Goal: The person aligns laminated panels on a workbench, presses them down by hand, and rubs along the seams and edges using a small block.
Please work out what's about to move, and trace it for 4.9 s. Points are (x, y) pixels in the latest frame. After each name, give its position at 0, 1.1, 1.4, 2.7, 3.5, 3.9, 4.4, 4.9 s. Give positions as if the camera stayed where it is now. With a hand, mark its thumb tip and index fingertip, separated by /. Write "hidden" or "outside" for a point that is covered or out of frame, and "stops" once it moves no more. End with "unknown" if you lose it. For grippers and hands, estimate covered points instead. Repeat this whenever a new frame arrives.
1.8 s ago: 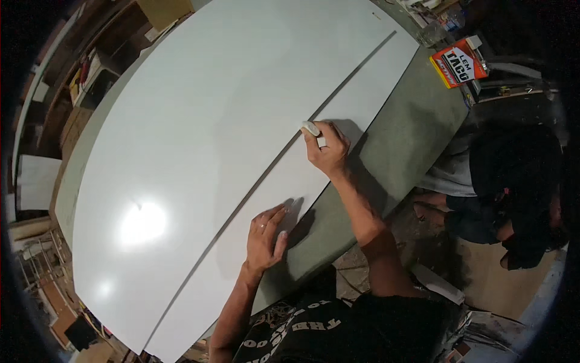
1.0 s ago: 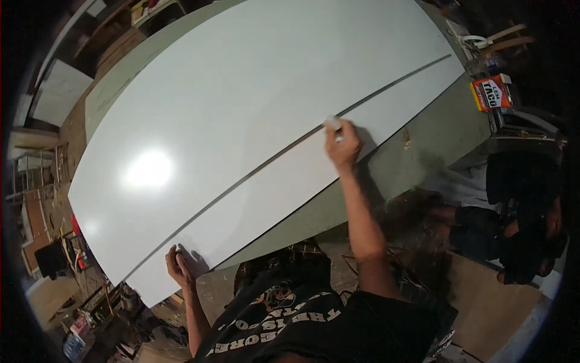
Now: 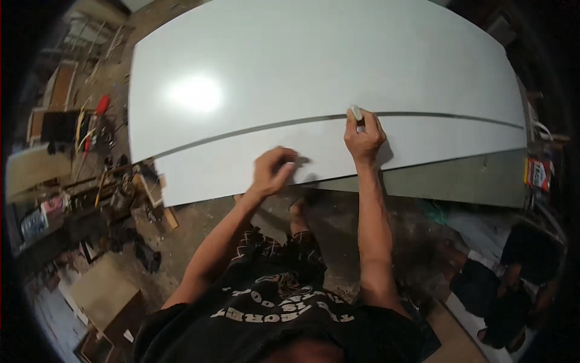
small white wad of cloth: (356, 113) (258, 127) (237, 134) (149, 167) (171, 155) (171, 155) (171, 155) (151, 162)
left hand: (289, 165)/(292, 156) (137, 201)/(144, 198) (149, 212)/(156, 214) (129, 207)/(135, 207) (129, 201)/(135, 200) stops
right hand: (352, 110)/(357, 110) (252, 129)/(258, 128) (238, 133)/(243, 130) (150, 166)/(149, 162) (168, 157)/(173, 154) (169, 156)/(172, 153) (168, 156)/(171, 153) (151, 163)/(152, 160)

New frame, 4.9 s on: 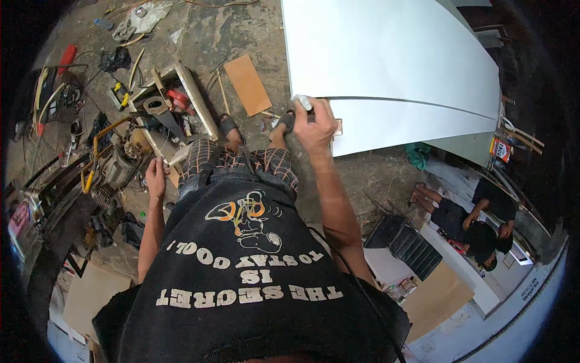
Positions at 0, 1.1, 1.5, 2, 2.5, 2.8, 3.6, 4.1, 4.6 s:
small white wad of cloth: (303, 102) (407, 108) (411, 107) (408, 107) (390, 105) (381, 109) (410, 115) (406, 108) (407, 105)
left hand: (159, 157)/(164, 160) (173, 142)/(178, 142) (182, 142)/(186, 149) (184, 138)/(186, 142) (173, 137)/(177, 140) (164, 143)/(169, 147) (173, 142)/(177, 144) (178, 147)/(183, 150) (176, 144)/(182, 148)
right hand: (300, 103)/(306, 99) (405, 106)/(408, 107) (411, 106)/(414, 106) (408, 105)/(411, 107) (387, 102)/(391, 103) (380, 106)/(383, 107) (415, 118)/(412, 115) (404, 107)/(409, 106) (405, 104)/(409, 103)

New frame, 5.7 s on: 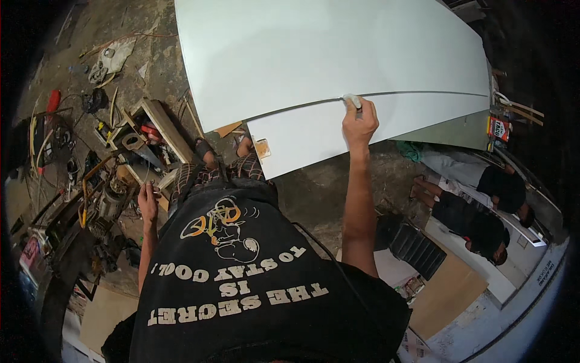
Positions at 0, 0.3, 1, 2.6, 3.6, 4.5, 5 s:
small white wad of cloth: (353, 100) (337, 104) (369, 118) (365, 120) (365, 120) (365, 110) (343, 130)
left hand: (148, 183)/(153, 181) (151, 181)/(156, 180) (313, 104)/(333, 77) (330, 97)/(360, 56) (300, 102)/(328, 56) (140, 159)/(128, 156) (179, 123)/(172, 113)
right hand: (347, 101)/(352, 97) (336, 104)/(341, 99) (371, 123)/(366, 122) (366, 124)/(363, 124) (368, 125)/(363, 123) (368, 113)/(365, 112) (348, 133)/(348, 131)

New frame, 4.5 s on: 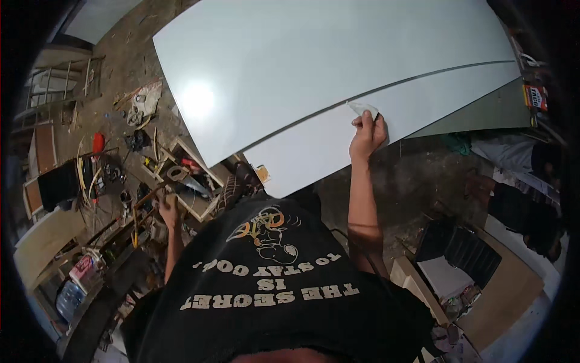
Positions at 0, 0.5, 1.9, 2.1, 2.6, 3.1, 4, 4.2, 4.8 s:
small white wad of cloth: (363, 109) (339, 140) (348, 223) hidden hidden hidden (442, 230) (464, 201) (523, 104)
left hand: (173, 193)/(164, 192) (200, 158)/(195, 150) (165, 151)/(165, 149) (139, 126)/(136, 116) (387, 185)/(403, 167) (457, 134)/(463, 124) (475, 101)/(483, 98) (474, 105)/(482, 95) (430, 141)/(423, 128)
right hand: (366, 112)/(365, 111) (350, 139)/(351, 136) (352, 220)/(362, 220) (318, 254)/(326, 255) (367, 256)/(369, 257) (357, 267)/(354, 269) (438, 229)/(437, 230) (458, 202)/(457, 200) (517, 101)/(514, 98)

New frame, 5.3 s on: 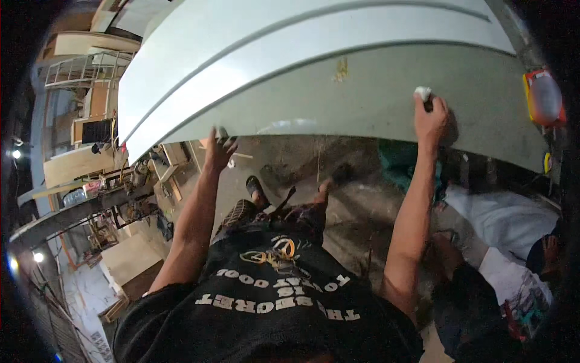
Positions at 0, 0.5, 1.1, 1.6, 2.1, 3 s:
left hand: (213, 128)/(221, 130) (225, 121)/(229, 128) (217, 234)/(216, 237) (212, 249)/(216, 250) (193, 245)/(197, 245) (132, 177)/(134, 176)
right hand: (419, 97)/(428, 99) (424, 103)/(447, 98) (325, 202)/(333, 196) (251, 153)/(255, 146) (166, 174)/(169, 170) (144, 145)/(148, 139)

